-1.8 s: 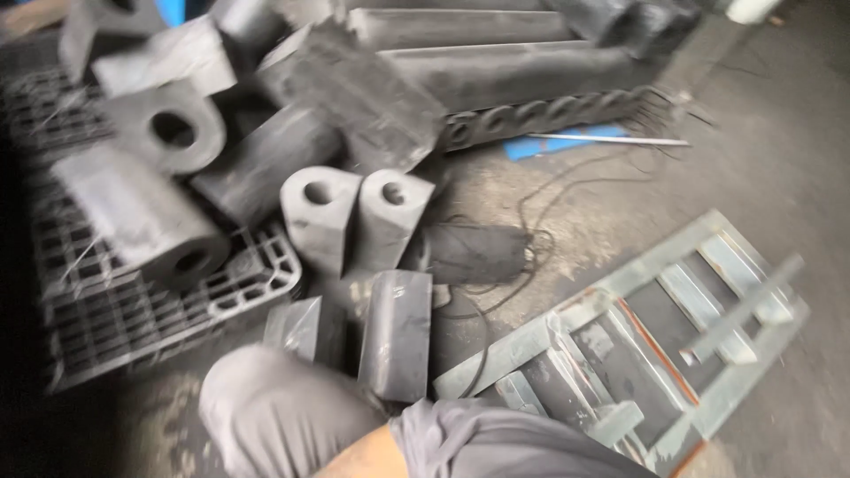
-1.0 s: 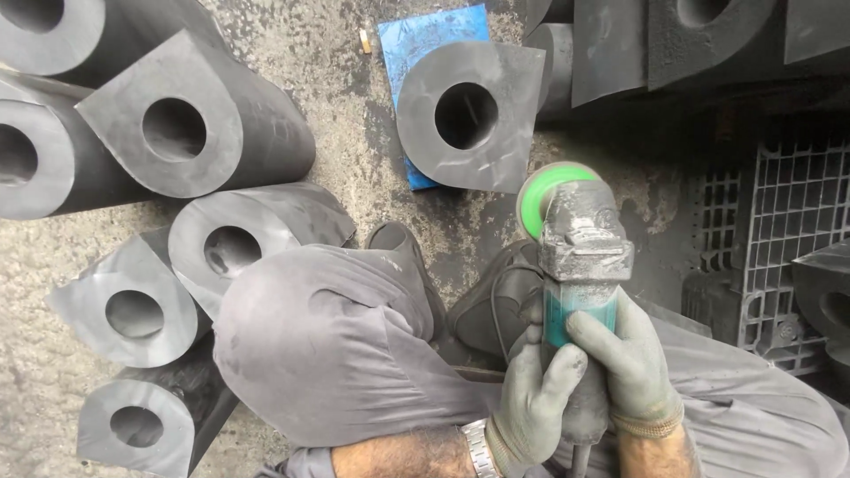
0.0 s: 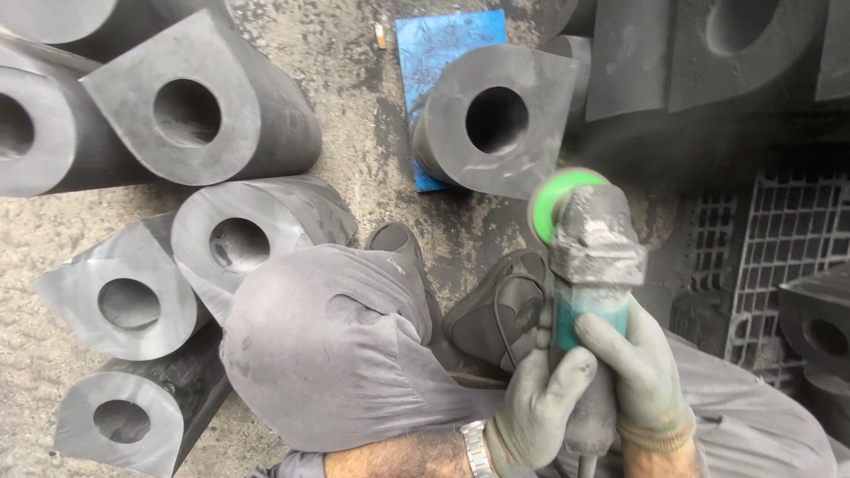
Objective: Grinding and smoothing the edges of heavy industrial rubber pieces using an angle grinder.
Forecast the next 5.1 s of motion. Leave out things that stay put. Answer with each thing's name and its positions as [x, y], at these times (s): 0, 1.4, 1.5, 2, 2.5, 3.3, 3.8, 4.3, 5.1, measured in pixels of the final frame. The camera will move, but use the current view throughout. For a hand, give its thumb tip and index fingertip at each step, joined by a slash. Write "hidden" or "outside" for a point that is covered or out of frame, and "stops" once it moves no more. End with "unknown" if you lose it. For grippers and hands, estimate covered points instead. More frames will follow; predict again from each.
teal angle grinder with green disc: [590, 292] [531, 259] [517, 244] [501, 228] [599, 280] [567, 267] [575, 277] [581, 284] [654, 165]
left hand: [576, 346]/[590, 324] [531, 314]/[558, 298] [512, 301]/[544, 282] [501, 281]/[538, 262] [590, 343]/[608, 359] [564, 331]/[591, 337] [564, 328]/[591, 328] [567, 330]/[587, 326] [643, 240]/[646, 212]
right hand: [579, 312]/[553, 289] [529, 279]/[514, 255] [513, 269]/[502, 245] [492, 251]/[483, 228] [599, 302]/[576, 276] [572, 286]/[548, 265] [571, 294]/[548, 270] [578, 294]/[552, 271] [610, 218]/[641, 182]

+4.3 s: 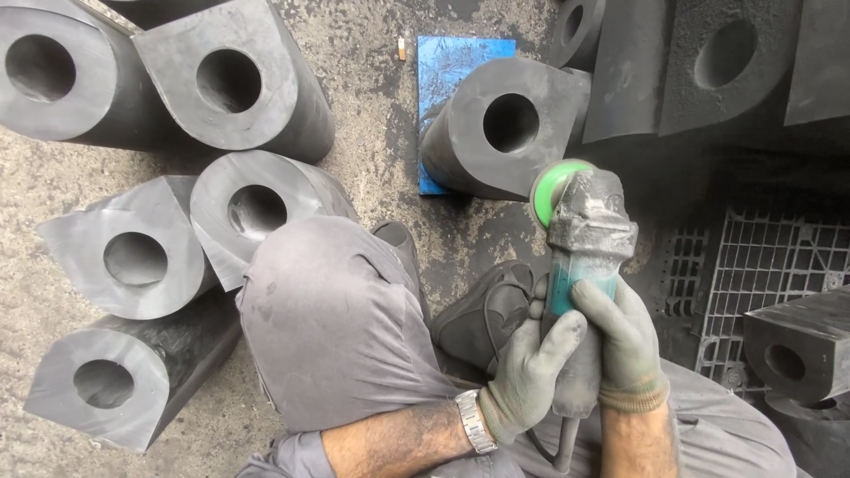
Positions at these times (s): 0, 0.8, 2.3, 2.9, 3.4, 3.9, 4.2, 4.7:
teal angle grinder with green disc: [584, 275] [645, 183] [620, 214] [643, 206] [628, 235] [640, 224] [643, 223] [618, 230]
left hand: [571, 315]/[586, 318] [629, 257]/[632, 231] [626, 279]/[625, 246] [638, 283]/[645, 262] [632, 295]/[640, 273] [646, 294]/[642, 279] [646, 298]/[655, 290] [628, 290]/[628, 266]
right hand: [584, 280]/[557, 264] [614, 214]/[638, 190] [593, 237]/[611, 202] [604, 232]/[620, 204] [599, 261]/[617, 220] [609, 255]/[627, 213] [610, 258]/[627, 214] [591, 259]/[609, 219]

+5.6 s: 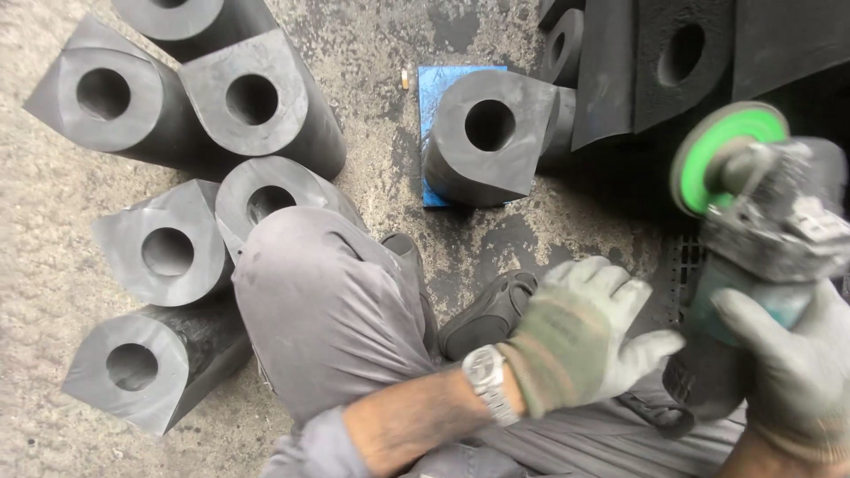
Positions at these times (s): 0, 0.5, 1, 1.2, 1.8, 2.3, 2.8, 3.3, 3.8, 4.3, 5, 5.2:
teal angle grinder with green disc: [750, 272] [752, 341] [742, 339] [733, 344] [724, 352] [565, 280] [429, 209] [429, 203] [533, 219] [512, 221] [530, 219] [560, 220]
black D-shaped rubber piece with bore: [486, 138] [489, 136] [503, 137] [494, 135] [497, 183] [471, 193] [480, 198] [484, 194] [470, 203] [467, 200] [468, 195] [462, 195]
left hand: [668, 338]/[641, 304] [516, 204]/[541, 153] [517, 102]/[492, 78] [514, 205]/[506, 146] [496, 152]/[452, 154] [414, 196]/[400, 184] [411, 221]/[392, 196] [423, 218]/[397, 192] [429, 221]/[401, 194] [421, 216]/[401, 200] stops
right hand: [713, 295]/[728, 263] [775, 346]/[746, 321] [746, 333]/[727, 312] [737, 332]/[710, 315] [724, 341]/[700, 326] [551, 281]/[554, 276] [406, 213]/[438, 198] [409, 205]/[439, 199] [512, 211]/[523, 216] [492, 221]/[510, 218] [520, 214]/[531, 215] [544, 210]/[549, 219]

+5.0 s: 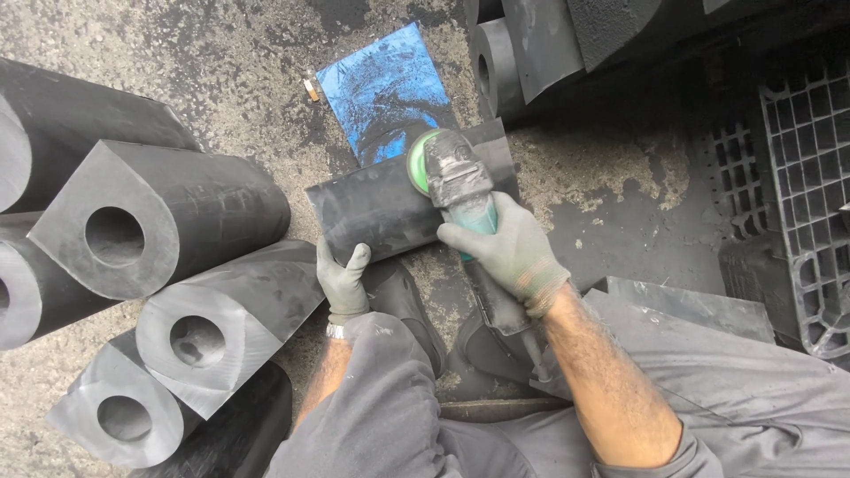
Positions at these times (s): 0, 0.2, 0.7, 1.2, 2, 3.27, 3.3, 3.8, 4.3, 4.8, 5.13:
teal angle grinder with green disc: [473, 219] [510, 208] [624, 297] outside outside outside [849, 199] [821, 184] [824, 191] outside outside
black D-shaped rubber piece with bore: [412, 194] [405, 196] [407, 203] [407, 203] [407, 203] [407, 203] [407, 203] [410, 199] [388, 183] [422, 205] [469, 264]
left hand: [367, 241]/[343, 223] [364, 240]/[341, 224] [351, 246]/[325, 213] outside [833, 390]/[745, 336] [364, 202]/[348, 161] [353, 205]/[334, 169] [348, 235]/[310, 208] [329, 320]/[304, 300] [356, 261]/[346, 253] [343, 306]/[348, 274]
right hand: [452, 227]/[479, 205] [480, 211]/[502, 202] [610, 278]/[590, 265] outside outside [760, 199]/[756, 206] [757, 197]/[753, 204] [743, 199]/[758, 221] [739, 209]/[785, 230] [526, 239]/[552, 184] [570, 262]/[541, 234]

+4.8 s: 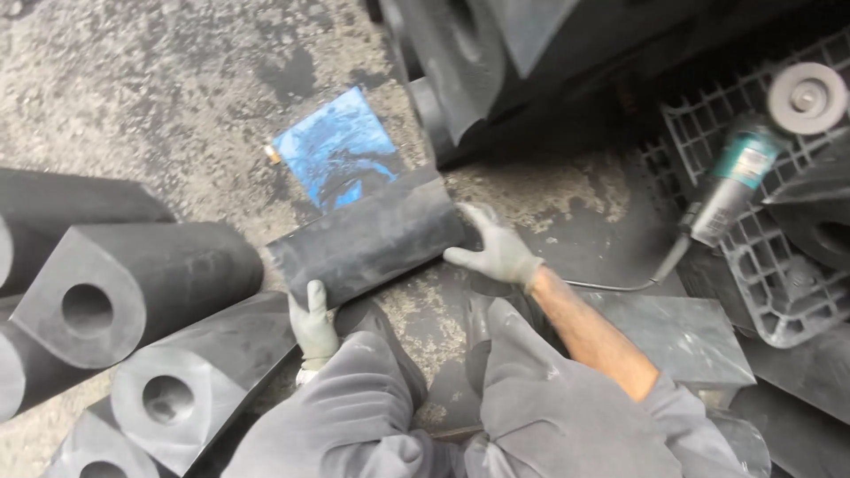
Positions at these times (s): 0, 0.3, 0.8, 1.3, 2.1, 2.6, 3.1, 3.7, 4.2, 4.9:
black D-shaped rubber piece with bore: [368, 242] [389, 278] [449, 234] outside outside hidden hidden hidden hidden hidden
left hand: [323, 296]/[320, 292] [283, 325]/[294, 302] [64, 374]/[121, 255] outside unknown
right hand: [454, 254]/[472, 204] [455, 264]/[448, 246] [787, 369]/[706, 312] outside unknown

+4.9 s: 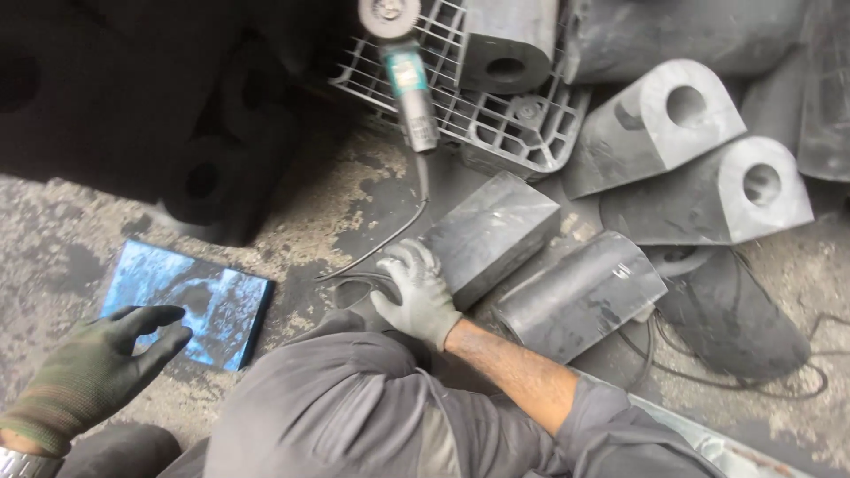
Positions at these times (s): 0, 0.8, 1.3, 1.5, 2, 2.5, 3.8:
black D-shaped rubber piece with bore: outside outside outside outside outside [60, 358] outside
left hand: [191, 338]/[176, 324] outside outside outside [183, 404]/[130, 432] [183, 304]/[129, 312] [171, 301]/[124, 319]
right hand: [379, 291]/[386, 262] [266, 171]/[264, 160] [270, 378]/[283, 359] [270, 419]/[275, 404] [180, 353]/[186, 368] [227, 249]/[239, 261] [309, 260]/[311, 222]

